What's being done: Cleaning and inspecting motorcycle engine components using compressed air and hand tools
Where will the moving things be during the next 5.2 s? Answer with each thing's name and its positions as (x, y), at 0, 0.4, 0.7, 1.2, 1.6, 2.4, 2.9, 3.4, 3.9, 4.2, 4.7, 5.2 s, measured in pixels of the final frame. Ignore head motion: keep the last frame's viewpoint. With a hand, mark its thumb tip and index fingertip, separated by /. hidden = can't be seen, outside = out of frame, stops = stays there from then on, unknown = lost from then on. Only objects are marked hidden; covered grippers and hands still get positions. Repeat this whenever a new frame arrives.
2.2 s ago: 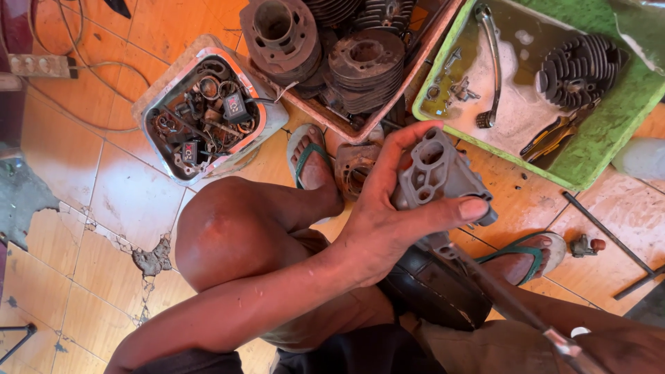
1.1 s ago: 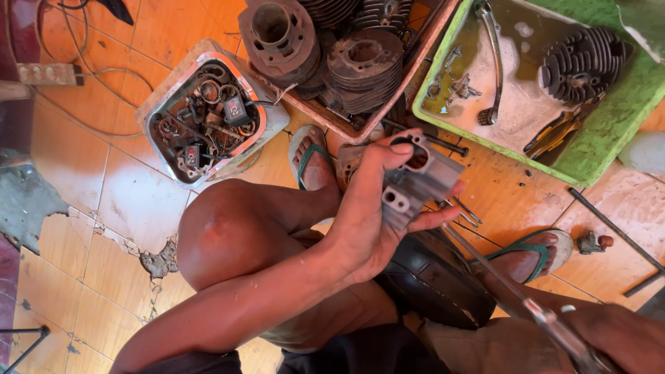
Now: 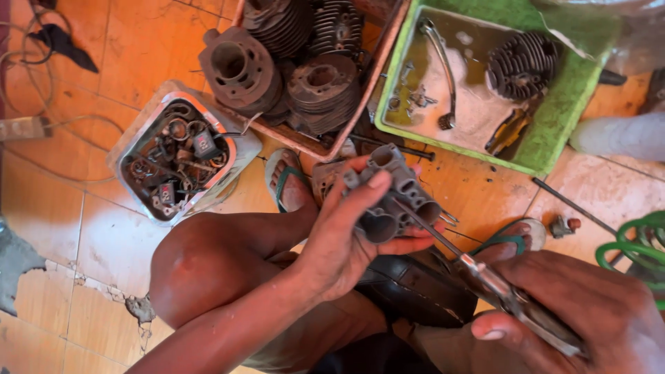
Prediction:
gray metal carburetor body: (391, 195) (377, 200) (373, 175) (364, 181) (367, 173) (375, 170) (377, 168) (376, 171) (378, 176) (379, 177) (389, 186) (383, 190)
metal air blow gun: (504, 293) (498, 299) (487, 298) (485, 306) (494, 306) (487, 311) (497, 287) (518, 296) (511, 313) (501, 315) (516, 308) (514, 314)
green coiled air hose: (636, 249) (632, 252) (603, 268) outside (655, 279) (637, 276) (648, 280) (648, 278) (641, 276) (635, 281) (634, 271) (623, 268)
left hand: (382, 182)/(385, 161) (350, 161)/(383, 161) (338, 149)/(372, 144) (331, 156)/(361, 151) (345, 151)/(369, 153) (355, 158)/(378, 148) (354, 159)/(376, 138) (353, 155)/(379, 140) (365, 159)/(390, 153) (371, 165)/(392, 155) (383, 177)/(405, 165) (374, 179)/(405, 172)
right hand: (473, 340)/(494, 281) (472, 343)/(484, 282) (465, 336)/(481, 281) (447, 343)/(469, 291) (464, 341)/(485, 293) (458, 345)/(475, 296) (461, 318)/(484, 291) (474, 328)/(487, 283) (474, 343)/(496, 294) (469, 349)/(490, 304) (479, 346)/(496, 297) (497, 354)/(498, 304)

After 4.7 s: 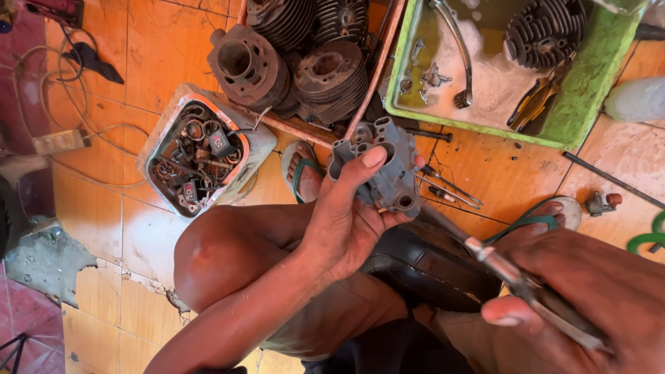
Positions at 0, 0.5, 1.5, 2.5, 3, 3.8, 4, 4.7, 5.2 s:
gray metal carburetor body: (382, 166) (377, 171) (351, 157) (363, 158) (363, 157) (360, 155) (360, 155) (361, 155) (350, 158)
metal air blow gun: (519, 283) (518, 289) (522, 290) (484, 271) (482, 269) (471, 269) (470, 269) (471, 270) (509, 262)
green coiled air hose: (648, 237) (637, 235) (641, 254) (643, 254) (639, 250) (629, 252) (628, 250) (633, 259) outside
left hand: (373, 158)/(400, 143) (364, 161)/(402, 151) (337, 149)/(370, 134) (348, 154)/(348, 145) (349, 153)/(351, 145) (343, 151)/(353, 138) (342, 149)/(353, 135) (340, 149)/(344, 142) (339, 154)/(362, 134)
right hand: (482, 322)/(499, 273) (500, 330)/(501, 279) (497, 326)/(508, 279) (456, 294)/(490, 266) (456, 293)/(487, 262) (450, 293)/(479, 259) (450, 296)/(477, 261) (450, 293)/(477, 262) (486, 297)/(504, 261)

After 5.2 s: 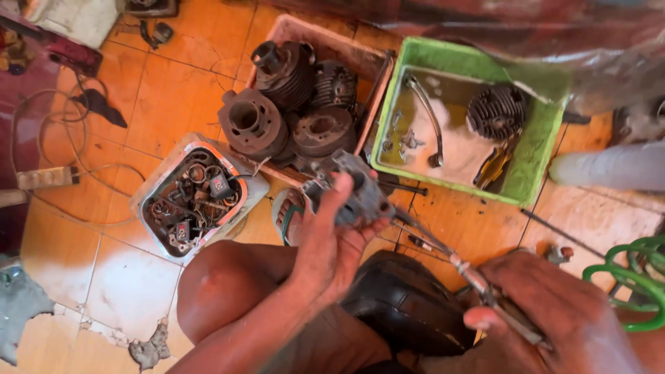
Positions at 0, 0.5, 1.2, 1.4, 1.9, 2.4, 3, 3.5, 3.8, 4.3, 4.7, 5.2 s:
gray metal carburetor body: (351, 191) (356, 191) (360, 187) (361, 190) (364, 190) (362, 198) (365, 199) (370, 200) (372, 200) (370, 199) (367, 200) (377, 208)
metal air blow gun: (486, 293) (484, 295) (461, 302) (446, 294) (456, 298) (468, 313) (459, 323) (463, 320) (462, 322) (459, 323) (461, 328) (462, 311)
green coiled air hose: (629, 283) (618, 280) (593, 276) (590, 279) (587, 284) (585, 277) (587, 288) (589, 293) (590, 294) (590, 296) (587, 300) (587, 293)
left hand: (344, 186)/(362, 171) (359, 191)/(352, 172) (346, 176)/(351, 164) (347, 178)/(350, 166) (340, 181)/(351, 161) (340, 177)/(358, 165) (350, 183)/(346, 176) (373, 205)/(358, 181) (378, 209)/(362, 185) (372, 202)/(358, 181) (365, 194)/(354, 180) (375, 195)/(372, 188)
right hand: (467, 325)/(482, 293) (468, 328)/(479, 287) (442, 335)/(457, 297) (428, 316)/(445, 284) (431, 326)/(449, 289) (436, 345)/(458, 305) (429, 349)/(454, 315) (436, 350)/(459, 312) (435, 348)/(460, 311) (432, 350)/(461, 312) (432, 347)/(462, 318) (439, 340)/(459, 307)

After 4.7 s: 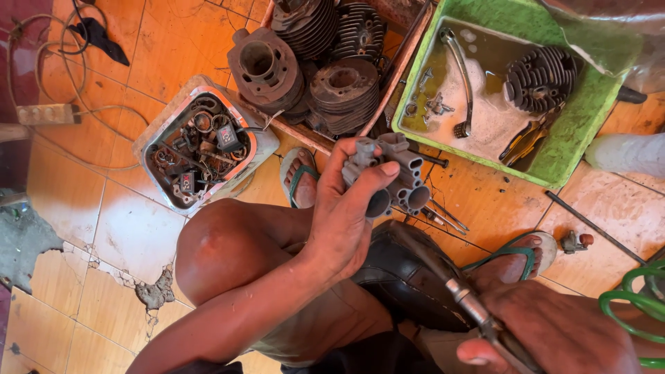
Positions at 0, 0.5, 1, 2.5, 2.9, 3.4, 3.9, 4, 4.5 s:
gray metal carburetor body: (390, 177) (409, 187) (406, 181) (427, 195) (425, 196) (398, 172) (449, 187) (468, 193) outside
metal air blow gun: (483, 319) (486, 301) (507, 319) (486, 306) (476, 311) (530, 315) (539, 304) (554, 304) outside
green coiled air hose: (636, 301) (636, 294) (643, 298) (629, 280) (625, 285) hidden hidden hidden hidden
left hand: (388, 170)/(377, 154) (399, 171)/(395, 163) (389, 161)/(389, 162) (388, 161)/(405, 177) (382, 154)/(400, 175) (368, 148)/(366, 143) (411, 174)/(396, 154) (427, 186)/(408, 153) (526, 229)/(517, 184)
right hand: (451, 337)/(484, 308) (458, 330)/(483, 296) (499, 355)/(502, 299) (464, 332)/(485, 297) (461, 344)/(478, 298) (513, 354)/(516, 296) (509, 332)/(521, 292) (532, 318)/(528, 281) outside

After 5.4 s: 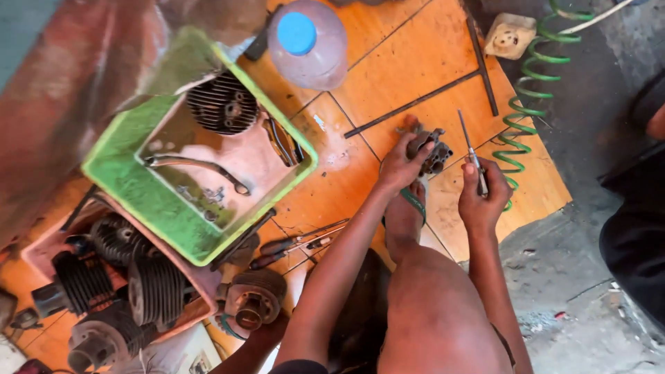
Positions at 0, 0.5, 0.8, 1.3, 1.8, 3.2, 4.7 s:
gray metal carburetor body: (430, 153) (429, 136) (427, 143) (423, 155) stops
metal air blow gun: (478, 172) (443, 172) (412, 174) (211, 346) (270, 270) (236, 248) (276, 317)
green coiled air hose: (532, 88) (518, 91) (500, 127) (286, 349) (334, 201) (372, 119) (375, 262)
small metal carburetor cover: (214, 194) (214, 194) (214, 194) (214, 194) (242, 174) (238, 190) (245, 216)
left hand: (433, 145)/(421, 138) (426, 151)/(416, 136) (331, 157)/(325, 144) (216, 187)/(199, 171) (241, 184)/(228, 180) (204, 205)/(220, 196) (206, 237)/(220, 224)
right hand: (470, 163)/(466, 162) (428, 169)/(430, 163) (394, 191)/(398, 167) (195, 371)/(228, 330) (257, 288)/(275, 260) (237, 267)/(246, 250) (255, 325)/(280, 322)

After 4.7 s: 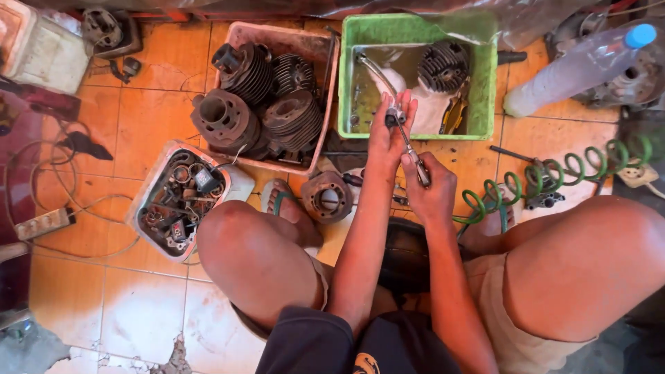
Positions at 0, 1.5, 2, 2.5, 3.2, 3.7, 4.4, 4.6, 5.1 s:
metal air blow gun: (419, 166) (398, 165) (401, 165) (401, 168) (401, 169) (409, 156) stops
green coiled air hose: (556, 175) (572, 170) (563, 174) (563, 174) (556, 167) (565, 150) (574, 158) (570, 156) (559, 163)
small metal carburetor cover: (394, 116) (381, 126) (380, 124) (378, 125) (379, 128) (376, 128) (369, 125) (370, 127) (375, 122)
left hand: (385, 96)/(391, 100) (371, 101)/(372, 110) (367, 101)/(371, 111) (363, 104)/(370, 115) (362, 110)/(379, 113) (364, 113)/(373, 114) (349, 110)/(370, 107) (354, 112)/(371, 108) (354, 109)/(367, 103)
right hand: (406, 156)/(411, 174) (391, 160)/(398, 164) (390, 160)/(401, 171) (392, 158)/(402, 177) (390, 162)/(401, 178) (398, 151)/(408, 163) stops

